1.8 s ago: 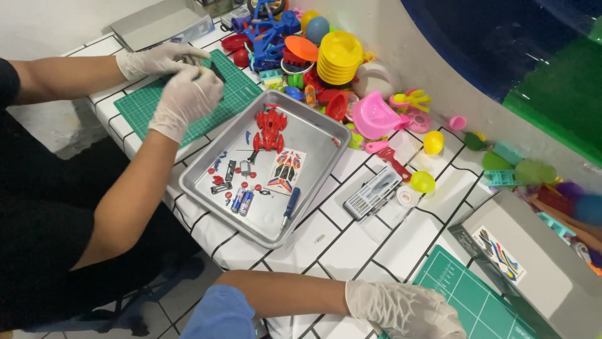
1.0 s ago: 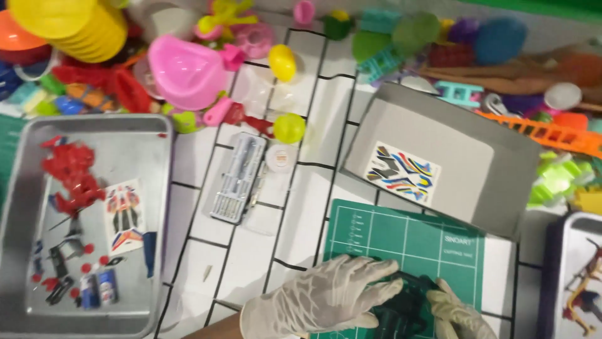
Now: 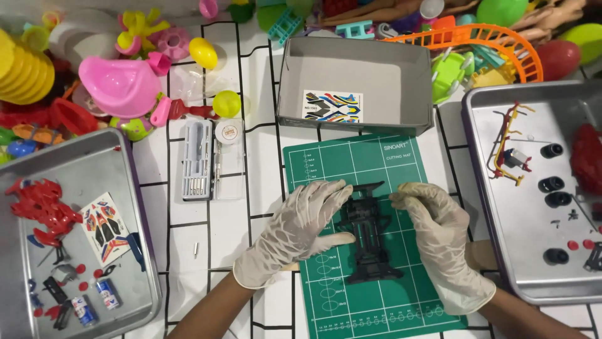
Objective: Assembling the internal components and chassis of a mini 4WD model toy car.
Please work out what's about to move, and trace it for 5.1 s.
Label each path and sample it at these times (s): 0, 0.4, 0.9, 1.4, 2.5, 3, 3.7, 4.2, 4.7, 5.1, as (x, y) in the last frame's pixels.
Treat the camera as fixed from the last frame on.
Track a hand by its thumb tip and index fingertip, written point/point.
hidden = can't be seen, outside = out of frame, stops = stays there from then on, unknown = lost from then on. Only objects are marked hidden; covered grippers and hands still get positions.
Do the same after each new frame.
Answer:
left hand: (357, 242)/(349, 187) (356, 241)/(352, 189) (356, 252)/(350, 200) (355, 246)/(360, 202) (353, 250)/(353, 201) (352, 253)/(353, 205) stops
right hand: (405, 200)/(403, 191) (395, 205)/(393, 192) (390, 213)/(388, 195) (391, 213)/(389, 195) (366, 234)/(364, 226) (366, 236)/(365, 227) (370, 231)/(364, 227) (364, 230)/(359, 229) (375, 230)/(360, 235) (371, 233)/(356, 234)

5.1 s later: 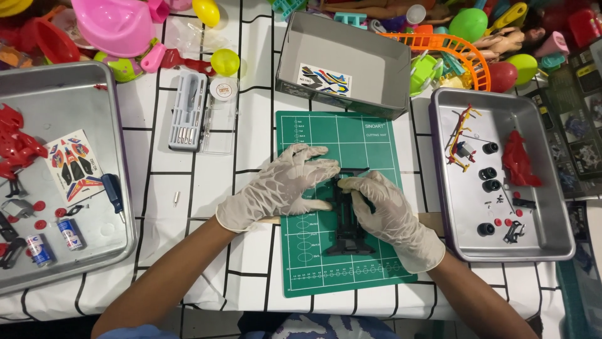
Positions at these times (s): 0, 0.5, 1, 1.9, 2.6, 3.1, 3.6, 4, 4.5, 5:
right hand: (354, 187)/(342, 184) (345, 197)/(343, 181) (347, 194)/(344, 180) (513, 196)/(511, 175) (438, 199)/(455, 168) (368, 192)/(372, 146) (355, 193)/(353, 162) (354, 197)/(349, 172) (348, 196)/(351, 179) (353, 199)/(338, 183)

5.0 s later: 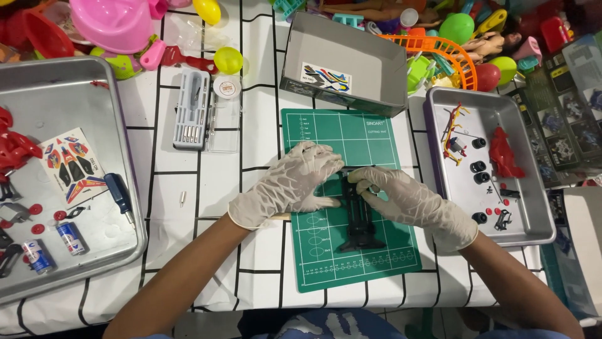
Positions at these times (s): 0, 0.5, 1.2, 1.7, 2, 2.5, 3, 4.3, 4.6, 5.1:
small silver motor with blue end cap: (456, 145) (456, 145) (456, 145) (456, 145) (456, 145) (456, 145) (456, 145) (585, 189) (576, 227) (571, 245)
left hand: (342, 207)/(344, 165) (344, 208)/(344, 162) (347, 205)/(345, 161) (347, 205)/(343, 162) (344, 206)/(344, 161) (341, 199)/(349, 158) (346, 179)/(350, 149) (422, 193)/(420, 172) (504, 195)/(513, 186) (475, 163)/(482, 171)
right hand: (364, 192)/(349, 177) (365, 200)/(355, 180) (361, 200)/(353, 170) (368, 192)/(361, 165) (383, 185)/(382, 165) (552, 200)/(556, 189) (545, 200)/(529, 184) (595, 187)/outside (600, 227)/(601, 223) (593, 249)/(598, 246)

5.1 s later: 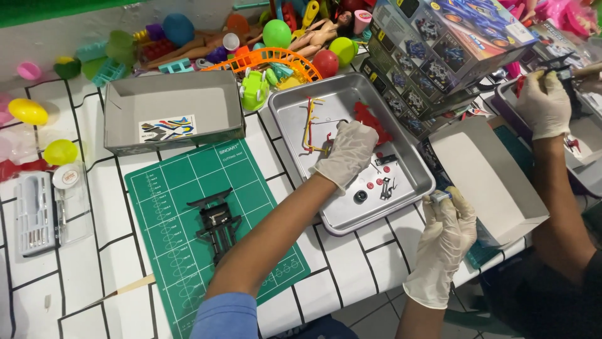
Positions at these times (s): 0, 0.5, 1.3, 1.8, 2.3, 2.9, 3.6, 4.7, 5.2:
small silver motor with blue end cap: (440, 197) (431, 201) (245, 314) (262, 329) (265, 317) (261, 316) (254, 322) outside (257, 338)
left hand: (357, 145)/(364, 150) (360, 168)/(367, 160) (222, 331)/(220, 324) outside outside outside outside outside outside
right hand: (445, 198)/(453, 192) (434, 203)/(446, 200) (239, 331)/(245, 313) outside/(267, 332) outside/(262, 310) outside/(256, 314) outside/(247, 317) outside outside/(250, 330)

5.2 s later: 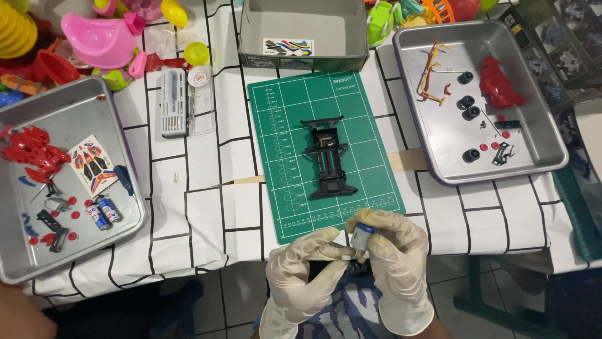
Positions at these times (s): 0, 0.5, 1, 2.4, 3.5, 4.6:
small silver motor with blue end cap: (361, 236) (359, 244) (360, 247) (372, 241) (357, 244) (343, 249)
left hand: (347, 258)/(334, 230) (351, 261)/(337, 247) (350, 260)/(339, 256) (361, 262)/(344, 239) (342, 269)/(341, 255) (343, 270)/(338, 263)
right hand: (371, 240)/(366, 222) (371, 246)/(366, 230) (356, 261)/(371, 236) (382, 248)/(380, 226) (362, 248)/(363, 228) (347, 246)/(344, 234)

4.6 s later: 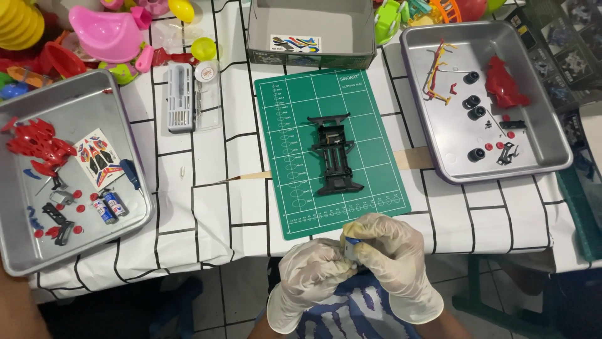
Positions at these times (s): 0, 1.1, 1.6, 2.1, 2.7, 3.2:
small silver motor with blue end cap: (352, 248) (340, 261) (346, 260) (343, 266) (337, 261) (349, 231)
left hand: (351, 268)/(346, 261) (338, 286)/(329, 268) (340, 279)/(332, 258) (343, 278)/(337, 272) (340, 277)/(331, 270) (348, 256)/(336, 233)
right hand: (356, 244)/(354, 232) (344, 260)/(343, 250) (352, 261)/(348, 246) (344, 263)/(345, 249) (339, 262)/(340, 252) (338, 243)/(359, 198)

